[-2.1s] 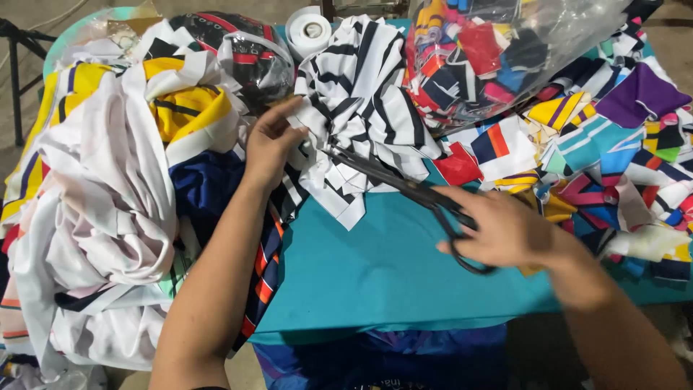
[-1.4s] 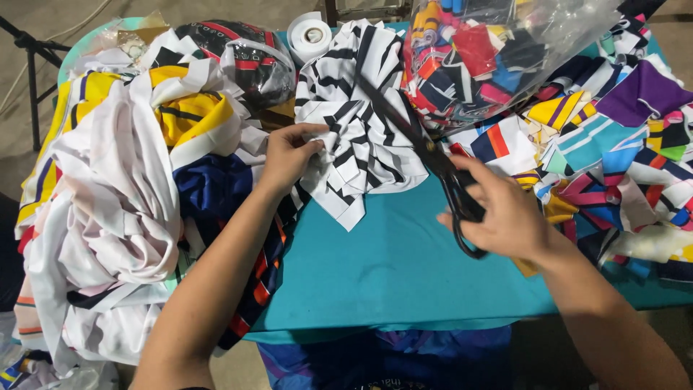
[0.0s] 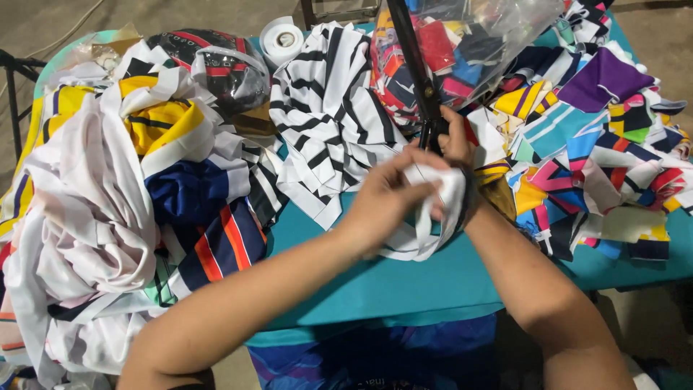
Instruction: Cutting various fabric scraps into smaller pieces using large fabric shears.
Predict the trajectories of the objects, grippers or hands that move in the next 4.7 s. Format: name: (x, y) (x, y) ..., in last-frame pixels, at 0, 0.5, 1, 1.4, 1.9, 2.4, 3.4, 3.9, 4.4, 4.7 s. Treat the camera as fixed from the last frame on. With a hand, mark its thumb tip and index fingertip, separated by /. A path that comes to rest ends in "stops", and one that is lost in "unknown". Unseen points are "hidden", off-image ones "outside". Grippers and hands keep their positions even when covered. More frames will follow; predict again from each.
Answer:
large black fabric shears: (427, 93) (423, 98) (412, 106) (399, 113) (378, 127) (362, 141) stops
left hand: (439, 183)/(452, 166) (374, 134)/(374, 117) (251, 126)/(250, 115) (293, 139)/(296, 126) (308, 149)/(309, 134) (319, 154)/(322, 144) (288, 145)/(304, 139) (296, 147)/(307, 133) (298, 148)/(310, 136) (289, 145)/(304, 132)
right hand: (409, 149)/(437, 110) (412, 155)/(432, 110) (399, 159)/(418, 117) (394, 166)/(408, 126) (386, 177)/(393, 137) (388, 187)/(382, 146) (387, 189)/(381, 146) (389, 185)/(381, 143) (390, 185)/(386, 146) (389, 185)/(386, 146)

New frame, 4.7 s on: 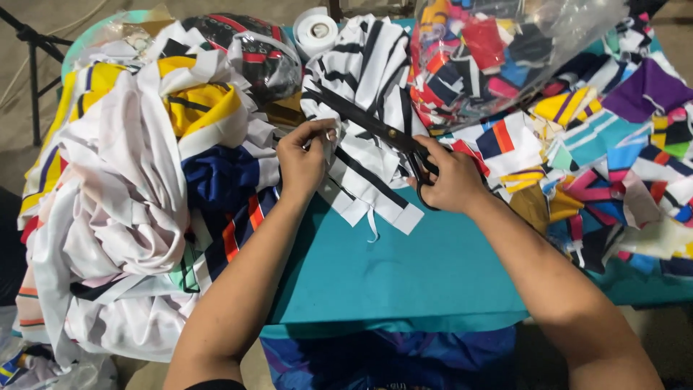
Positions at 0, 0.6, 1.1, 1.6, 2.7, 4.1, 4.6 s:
large black fabric shears: (392, 134) (390, 141) (389, 140) (387, 141) (399, 129) (391, 117) (383, 130)
left hand: (318, 135)/(334, 123) (321, 136)/(334, 128) (326, 135)/(339, 129) (322, 138)/(333, 131) (317, 131)/(322, 114) (358, 156)/(378, 150) (364, 159)/(372, 136)
right hand: (414, 181)/(414, 142) (413, 185)/(410, 148) (415, 185)/(411, 149) (412, 185)/(408, 148) (412, 187)/(413, 144) (385, 156)/(411, 117) (376, 171)/(398, 130)

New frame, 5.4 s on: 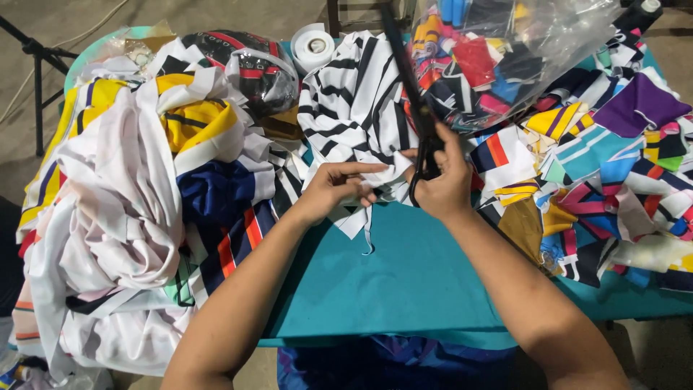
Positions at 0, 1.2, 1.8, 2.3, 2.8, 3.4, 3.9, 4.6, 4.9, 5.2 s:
large black fabric shears: (420, 113) (391, 130) (364, 165) (379, 140) (376, 144) (383, 135) (415, 119) (417, 119) (422, 118) (395, 138)
left hand: (365, 190)/(381, 166) (365, 177)/(375, 161) (332, 152)/(343, 135) (340, 163)/(334, 118) (351, 170)/(352, 124) (348, 162)/(350, 145) (366, 176)/(371, 154) (362, 175)/(371, 162) (361, 173)/(368, 163) (362, 176)/(365, 160)
right hand: (408, 163)/(428, 123) (394, 181)/(397, 144) (389, 214)/(375, 177) (377, 190)/(387, 155) (371, 197)/(381, 166) (383, 186)/(391, 154) (398, 170)/(417, 140) (400, 167)/(424, 139) (398, 159)/(431, 134) (377, 179)/(403, 148)

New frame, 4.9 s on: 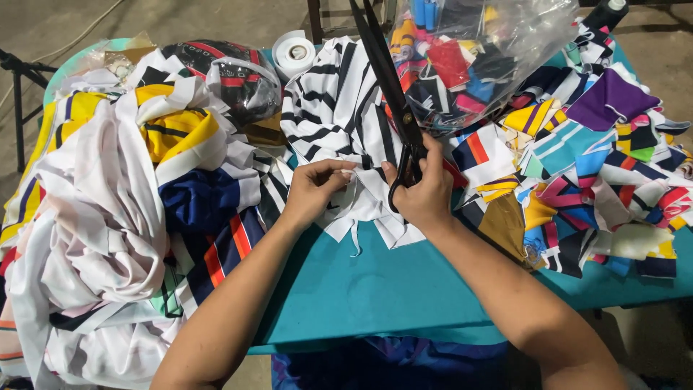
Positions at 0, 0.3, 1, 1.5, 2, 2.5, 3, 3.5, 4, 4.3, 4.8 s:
large black fabric shears: (405, 119) (379, 140) (367, 138) (354, 152) (366, 133) (368, 132) (363, 137) (374, 148) (380, 221) (379, 232) (360, 231)
left hand: (348, 176)/(354, 165) (348, 179)/(352, 163) (343, 174)/(349, 162) (328, 159)/(333, 149) (343, 176)/(357, 159) (343, 184)/(358, 173) (335, 183)/(346, 169) (332, 170)/(340, 163) (321, 157)/(316, 136) (320, 158)/(314, 131) (316, 160)/(311, 128)
right hand: (383, 161)/(414, 135) (363, 181)/(387, 149) (370, 180)/(383, 145) (359, 192)/(370, 150) (372, 180)/(381, 139) (375, 181)/(383, 138) (368, 188)/(377, 142) (375, 221)/(367, 170) (423, 267)/(379, 253) (430, 289)/(380, 262) (406, 279)/(357, 258)

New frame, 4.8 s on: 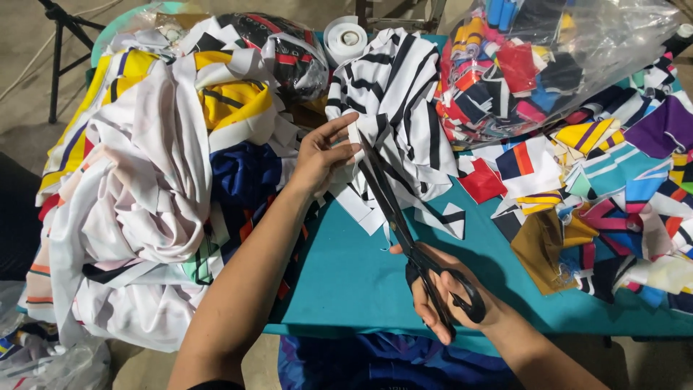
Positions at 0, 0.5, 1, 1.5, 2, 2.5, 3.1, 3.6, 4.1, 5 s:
large black fabric shears: (401, 225) (386, 207) (386, 208) (385, 208) (385, 208) (386, 205) (387, 202) (405, 224) (454, 140) (406, 122)
left hand: (357, 149)/(356, 116) (369, 161)/(358, 112) (370, 164)/(350, 105) (372, 167)/(350, 106) (373, 169)/(352, 106) (377, 172)/(355, 107) (381, 175)/(360, 109) (331, 132)/(334, 116) (374, 161)/(367, 142) (371, 180)/(379, 172)
right hand: (447, 278)/(391, 252) (403, 252)/(376, 229) (394, 251)/(374, 227) (392, 255)/(377, 228) (391, 257)/(378, 227) (391, 254)/(378, 222) (393, 249)/(379, 220) (413, 291)/(411, 236) (443, 224)/(468, 163) (400, 185)/(422, 143)

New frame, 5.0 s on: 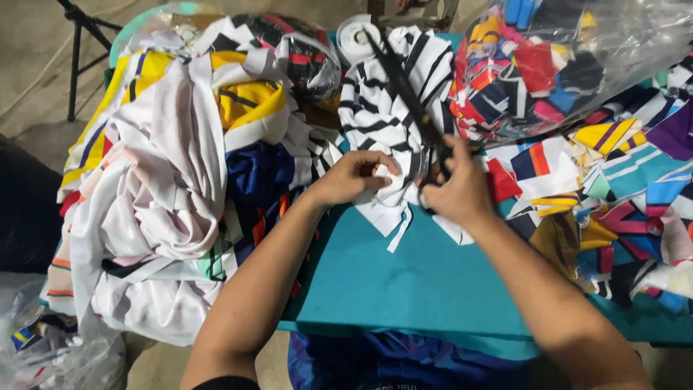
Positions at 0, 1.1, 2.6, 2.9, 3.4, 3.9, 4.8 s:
large black fabric shears: (424, 122) (418, 132) (454, 114) (456, 112) (418, 140) (408, 152) (393, 186)
left hand: (388, 181)/(396, 173) (402, 161)/(411, 146) (403, 167)/(413, 165) (385, 155)/(392, 143) (375, 135)/(384, 124) (373, 149)/(381, 128) (353, 123)/(343, 97)
right hand: (417, 186)/(440, 144) (398, 183)/(422, 152) (437, 158)/(466, 127) (432, 160)/(468, 130) (423, 194)/(407, 160) (425, 204)/(399, 189) (449, 247)/(384, 205)

